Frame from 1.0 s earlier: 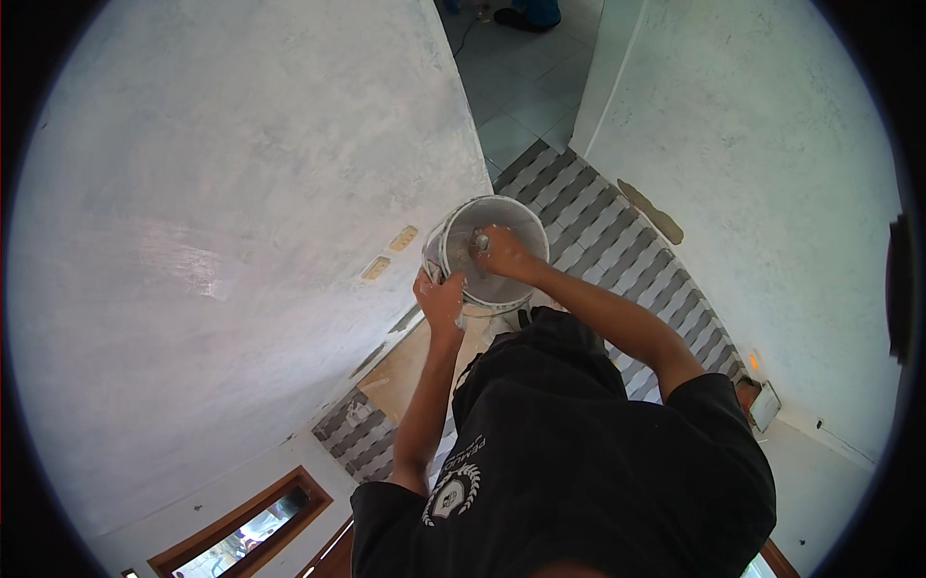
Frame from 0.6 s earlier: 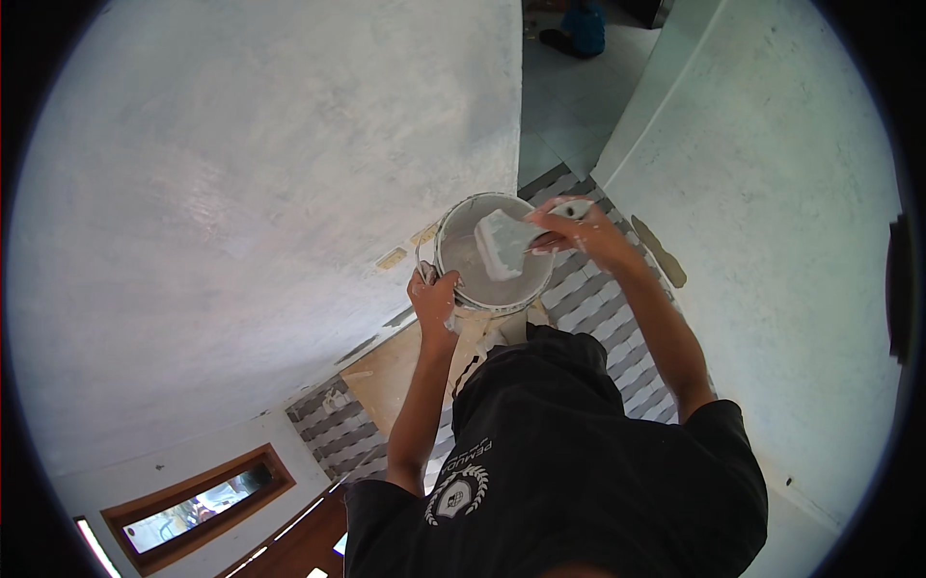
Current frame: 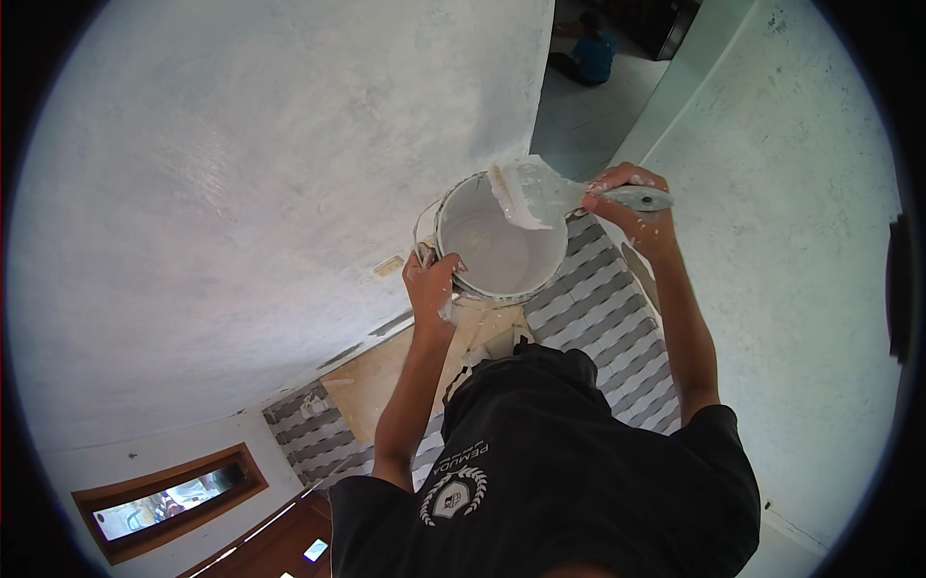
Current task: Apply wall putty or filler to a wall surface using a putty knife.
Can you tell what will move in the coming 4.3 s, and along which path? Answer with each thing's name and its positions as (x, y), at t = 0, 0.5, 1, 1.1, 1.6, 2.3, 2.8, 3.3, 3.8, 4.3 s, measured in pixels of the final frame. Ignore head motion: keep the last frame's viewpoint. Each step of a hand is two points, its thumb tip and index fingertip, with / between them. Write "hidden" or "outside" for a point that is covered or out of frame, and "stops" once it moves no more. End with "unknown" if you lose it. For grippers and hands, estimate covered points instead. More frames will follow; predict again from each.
white plastic bucket: (501, 238) (502, 235) (494, 236) (493, 237) (492, 236) (493, 235) (498, 232) (499, 231) (494, 237) (478, 241)
wide paint-covered brush: (564, 195) (630, 112) (535, 216) (541, 206) (597, 112) (553, 175) (568, 156) (603, 96) hidden hidden
left hand: (451, 258)/(439, 256) (453, 257)/(439, 255) (449, 259)/(439, 257) (449, 261)/(438, 257) (450, 260)/(438, 258) (448, 255)/(437, 254) (447, 251)/(438, 252) (445, 250)/(435, 251) (447, 253)/(428, 256) (434, 264)/(420, 268)
right hand: (589, 206)/(599, 194) (666, 145)/(680, 126) (557, 223)/(552, 213) (562, 212)/(558, 202) (627, 137)/(630, 122) (585, 159)/(581, 161) (600, 142)/(589, 147) (648, 96)/(633, 98) unknown

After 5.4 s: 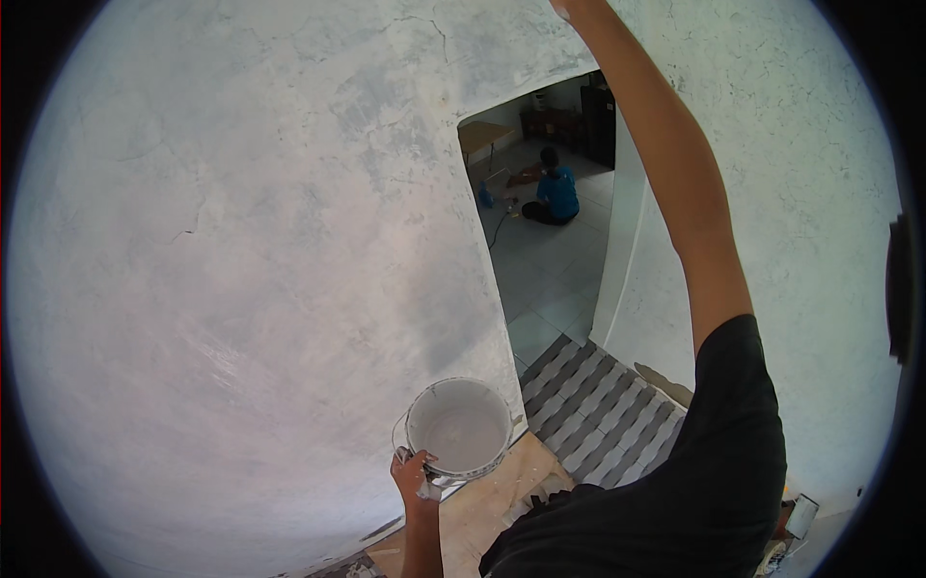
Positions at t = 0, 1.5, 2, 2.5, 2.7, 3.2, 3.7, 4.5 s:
white plastic bucket: (459, 429) (462, 429) (450, 445) (457, 439) (467, 436) (470, 441) (469, 454) (470, 452)
wide paint-covered brush: hidden hidden hidden hidden (580, 220) (476, 427) (460, 450) (467, 456)
left hand: (423, 452)/(413, 456) (418, 455)/(413, 457) (413, 465)/(406, 463) (418, 462)/(414, 464) (434, 462)/(422, 467) (443, 467)/(432, 469) (445, 480)/(439, 478) (447, 473)/(441, 472)

